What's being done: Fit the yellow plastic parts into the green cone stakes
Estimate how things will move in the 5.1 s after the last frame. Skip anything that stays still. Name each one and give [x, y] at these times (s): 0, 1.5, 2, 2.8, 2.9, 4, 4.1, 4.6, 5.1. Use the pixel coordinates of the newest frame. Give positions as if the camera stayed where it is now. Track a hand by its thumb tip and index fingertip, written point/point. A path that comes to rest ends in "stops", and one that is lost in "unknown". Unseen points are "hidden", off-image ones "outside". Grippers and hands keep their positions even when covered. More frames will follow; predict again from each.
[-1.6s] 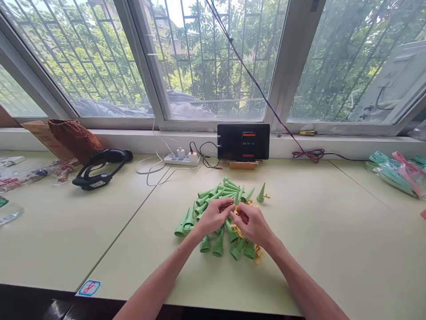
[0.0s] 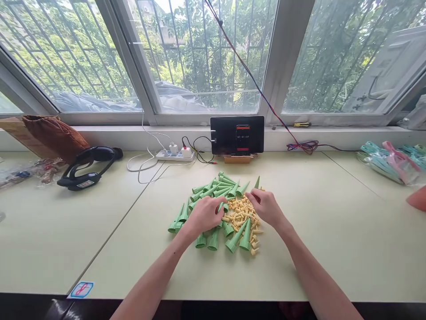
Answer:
green cone stake: [222, 206] [217, 214] [217, 214] [217, 214] [217, 214] [221, 208] [221, 208] [220, 205] [214, 190]
small yellow plastic part: hidden [231, 209] [231, 207] [232, 199] [232, 199] [240, 194] [240, 194] [238, 195] [231, 201]
left hand: [223, 207]/[228, 206] [219, 192]/[218, 200] [221, 193]/[219, 202] [234, 210]/[234, 205] [234, 209]/[234, 205] [226, 209]/[227, 203] [226, 210]/[228, 204] [227, 207]/[229, 200] [221, 191]/[219, 186]
right hand: [247, 193]/[258, 204] [233, 213]/[231, 217] [234, 210]/[232, 215] [234, 200]/[229, 200] [234, 200]/[230, 201] [240, 194]/[240, 198] [241, 194]/[240, 198] [240, 194]/[240, 198] [234, 203]/[233, 204]

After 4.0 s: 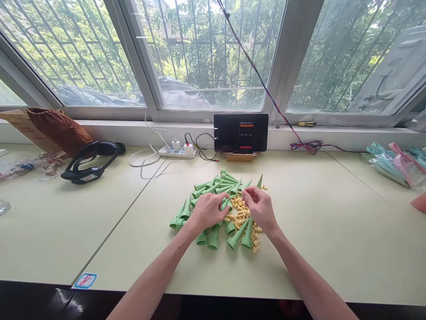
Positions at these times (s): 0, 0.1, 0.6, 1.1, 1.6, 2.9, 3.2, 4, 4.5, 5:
green cone stake: [224, 204] [224, 205] [224, 202] [218, 186] [219, 188] [220, 191] stops
small yellow plastic part: [242, 192] [242, 192] [241, 192] [234, 198] [229, 202] [228, 204] [229, 205] [229, 205] [227, 206] [230, 203]
left hand: [228, 207]/[229, 201] [228, 207]/[230, 201] [228, 204]/[231, 197] [223, 188]/[221, 183] [225, 190]/[223, 186] [226, 190]/[224, 187] stops
right hand: [243, 191]/[243, 195] [243, 191]/[243, 196] [243, 192]/[242, 196] [236, 200]/[235, 202] [234, 203]/[232, 203] [232, 204]/[233, 212] [232, 203]/[235, 214] [232, 204]/[240, 218] [229, 207]/[230, 211] [232, 203]/[236, 217]

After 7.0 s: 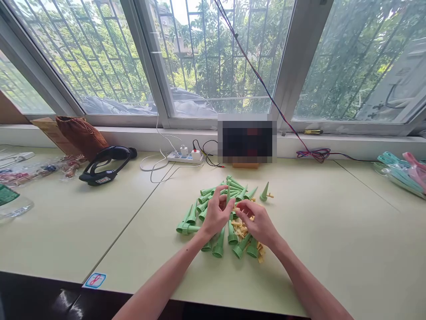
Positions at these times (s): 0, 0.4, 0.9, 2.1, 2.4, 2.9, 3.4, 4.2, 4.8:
right hand: [237, 210]/[237, 212] [239, 210]/[239, 214] [240, 208]/[247, 220] [239, 210]/[239, 218] [240, 210]/[243, 220] [239, 211]/[240, 219] [240, 211]/[245, 221] stops

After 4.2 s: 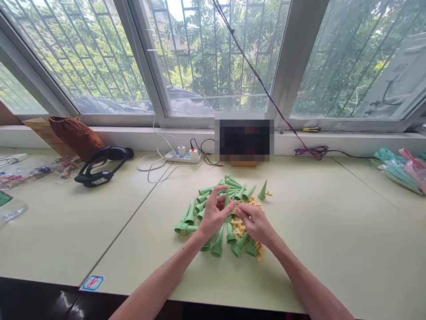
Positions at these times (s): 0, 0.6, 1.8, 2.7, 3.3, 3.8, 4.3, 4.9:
green cone stake: [227, 197] [227, 198] [237, 196] [267, 198] [268, 199] [269, 194] stops
small yellow plastic part: [235, 206] [235, 206] [242, 201] hidden hidden hidden hidden hidden
pile of yellow plastic parts: [241, 227] [241, 227] [241, 227] [241, 227] [241, 227] [248, 215] [249, 211] [246, 221]
left hand: [237, 202]/[230, 191] [237, 202]/[230, 191] [237, 199]/[237, 190] [240, 205]/[241, 202] [250, 221]/[251, 222] [272, 241]/[274, 225] [255, 237]/[261, 232] [247, 251]/[252, 250]
right hand: [237, 210]/[247, 220] [238, 209]/[246, 220] [244, 199]/[245, 211] [270, 189]/[271, 194] [267, 189]/[267, 194] [268, 187]/[269, 185] [275, 187]/[277, 185] [238, 198]/[236, 197]

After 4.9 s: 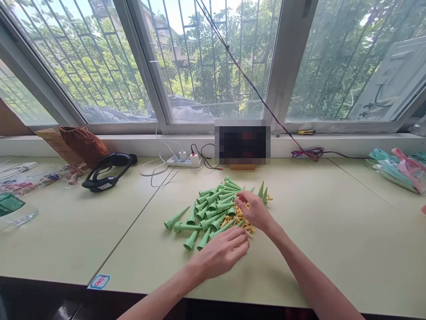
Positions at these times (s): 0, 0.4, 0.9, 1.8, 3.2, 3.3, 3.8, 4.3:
green cone stake: hidden hidden hidden hidden [236, 215] [236, 215] [235, 202] [234, 198]
pile of green cone stakes: [210, 212] [208, 213] [207, 210] [205, 205] stops
pile of yellow plastic parts: [243, 220] [241, 215] [247, 210] [250, 210] [239, 212] stops
left hand: [245, 249]/[250, 249] [246, 251]/[253, 249] [246, 232]/[254, 230] [248, 230]/[251, 224] [235, 221]/[229, 220] [235, 220]/[229, 220] [236, 210]/[229, 210] [232, 200]/[239, 202]
right hand: [236, 199]/[235, 198] [217, 178]/[217, 180] [219, 183]/[222, 192] [223, 184]/[222, 188] [247, 199]/[244, 202] [247, 199]/[244, 202] [253, 192]/[251, 191] [241, 205]/[236, 203]

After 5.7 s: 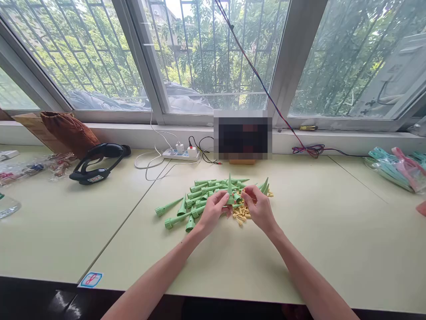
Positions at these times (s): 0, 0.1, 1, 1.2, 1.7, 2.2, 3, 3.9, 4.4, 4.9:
small yellow plastic part: [241, 193] [240, 193] [237, 193] [236, 194] [236, 195] [237, 197] [237, 194] [239, 198] [235, 198] [235, 200]
left hand: [231, 195]/[233, 198] [232, 195]/[234, 199] [230, 195]/[231, 198] [231, 195]/[231, 197] [234, 196]/[232, 199] [235, 201]/[234, 199] [234, 196]/[234, 198] [237, 204]/[236, 201] [233, 197]/[232, 200] [234, 200]/[233, 201]
right hand: [243, 193]/[243, 195] [243, 193]/[242, 196] [239, 197]/[238, 197] [239, 198]/[235, 198] [239, 197]/[236, 198] [239, 197]/[238, 201] [239, 196]/[237, 197] [240, 197]/[244, 209] [237, 199]/[235, 196] [239, 200]/[238, 207]

